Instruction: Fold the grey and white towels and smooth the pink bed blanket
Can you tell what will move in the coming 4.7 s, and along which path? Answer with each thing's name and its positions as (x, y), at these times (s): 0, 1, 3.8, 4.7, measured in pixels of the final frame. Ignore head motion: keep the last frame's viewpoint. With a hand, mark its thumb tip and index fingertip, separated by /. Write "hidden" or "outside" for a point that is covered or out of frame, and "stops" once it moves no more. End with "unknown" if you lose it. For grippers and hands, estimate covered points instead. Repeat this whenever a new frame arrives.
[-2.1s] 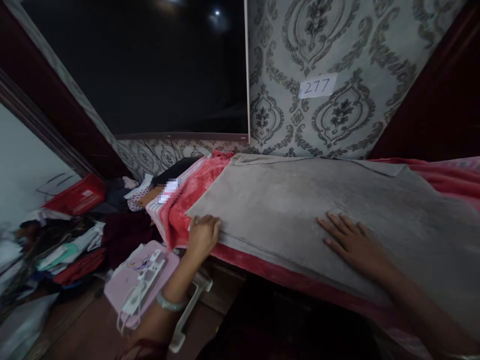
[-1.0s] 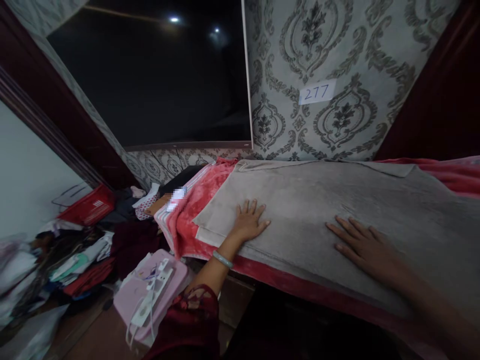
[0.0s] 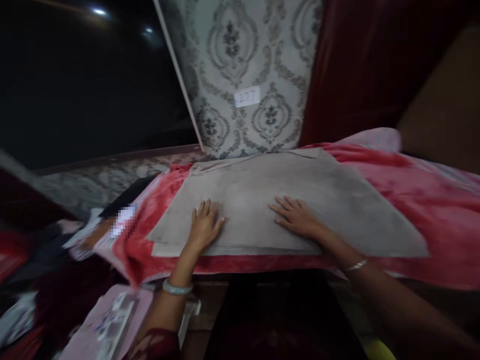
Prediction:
grey towel with white border band: (274, 212) (274, 212) hidden (260, 210)
left hand: (220, 220)/(216, 207) (246, 223)/(244, 208) unknown
right hand: (273, 223)/(268, 209) (342, 244)/(339, 222) (318, 228)/(311, 214) (280, 186)/(280, 178)

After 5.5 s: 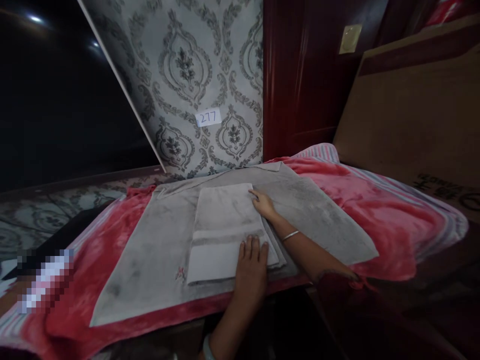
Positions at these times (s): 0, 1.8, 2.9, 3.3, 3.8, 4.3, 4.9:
grey towel with white border band: (239, 230) (218, 237) (216, 235) (214, 239) (213, 242) (213, 242) (216, 238)
right hand: (254, 200)/(248, 191) (221, 205)/(215, 198) (223, 207)/(216, 201) (221, 206)/(216, 201) (217, 206)/(215, 199) (211, 205)/(210, 197) (208, 208)/(211, 198)

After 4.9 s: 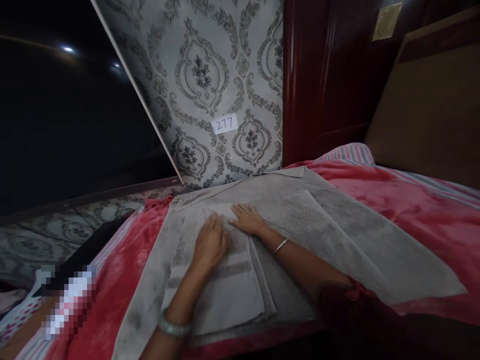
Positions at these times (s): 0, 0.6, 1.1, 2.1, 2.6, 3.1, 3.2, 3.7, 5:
grey towel with white border band: (240, 260) (240, 260) (240, 260) (232, 254) (228, 252) (233, 245) (231, 246) (226, 250) (225, 252)
left hand: (225, 236)/(225, 222) (229, 235)/(222, 221) (229, 233)/(224, 219) (267, 267)/(266, 243) (195, 232)/(211, 236) (211, 242)/(207, 245) (206, 241)/(206, 244) (199, 231)/(195, 236) (205, 221)/(196, 215)
right hand: (229, 221)/(230, 208) (236, 216)/(237, 206) (316, 216)/(316, 203) unknown

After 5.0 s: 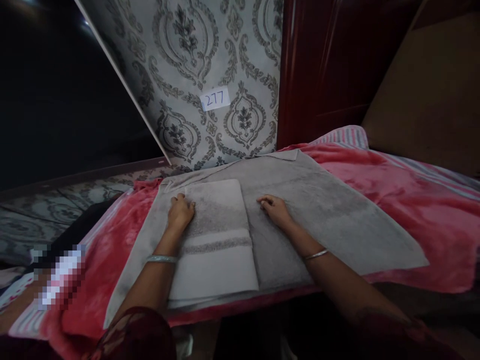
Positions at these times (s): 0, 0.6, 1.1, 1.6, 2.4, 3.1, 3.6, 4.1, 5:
grey towel with white border band: (214, 233) (213, 232) (211, 231) (212, 236) (211, 239) (214, 258) (215, 253) (233, 263) (250, 277)
right hand: (262, 203)/(256, 202) (262, 203)/(257, 202) (261, 202)/(257, 202) (263, 202)/(258, 202) (262, 203)/(258, 203) (260, 203)/(255, 201) (240, 197)/(246, 186) (269, 185)/(269, 171) (267, 207)/(264, 200)

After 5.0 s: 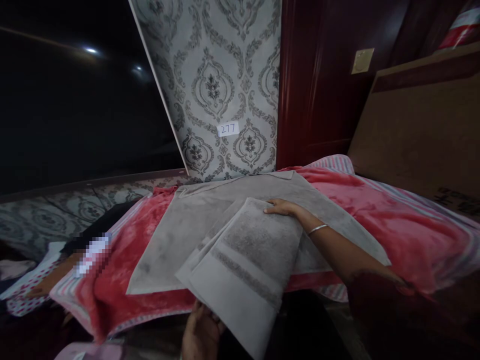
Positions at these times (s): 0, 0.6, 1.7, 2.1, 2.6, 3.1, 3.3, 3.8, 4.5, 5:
grey towel with white border band: (246, 262) (239, 222) (244, 230) (241, 231) stops
left hand: (205, 299)/(209, 296) (191, 218)/(188, 208) unknown
right hand: (264, 212)/(262, 207) (276, 188)/(272, 187) (278, 204)/(278, 204) (258, 203)/(258, 195) (258, 208)/(258, 199) (258, 207)/(258, 199) (258, 207)/(258, 199) (258, 207)/(258, 199) (261, 203)/(259, 200) (266, 197)/(265, 197)

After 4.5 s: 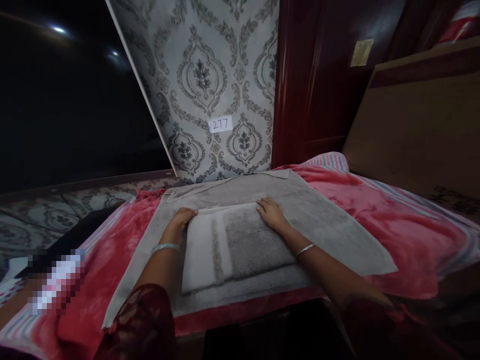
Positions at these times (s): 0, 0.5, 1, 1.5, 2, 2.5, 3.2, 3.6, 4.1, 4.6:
left hand: (201, 213)/(195, 215) (196, 213)/(191, 215) (200, 211)/(197, 216) (198, 214)/(193, 216) (228, 219)/(222, 206) unknown
right hand: (259, 207)/(256, 203) (264, 200)/(262, 200) (269, 200)/(271, 200) (270, 202)/(272, 203) (252, 213)/(251, 201) (256, 220)/(257, 207) (222, 232)/(220, 217) (253, 230)/(254, 214) (276, 228)/(274, 215) (236, 259)/(234, 241)

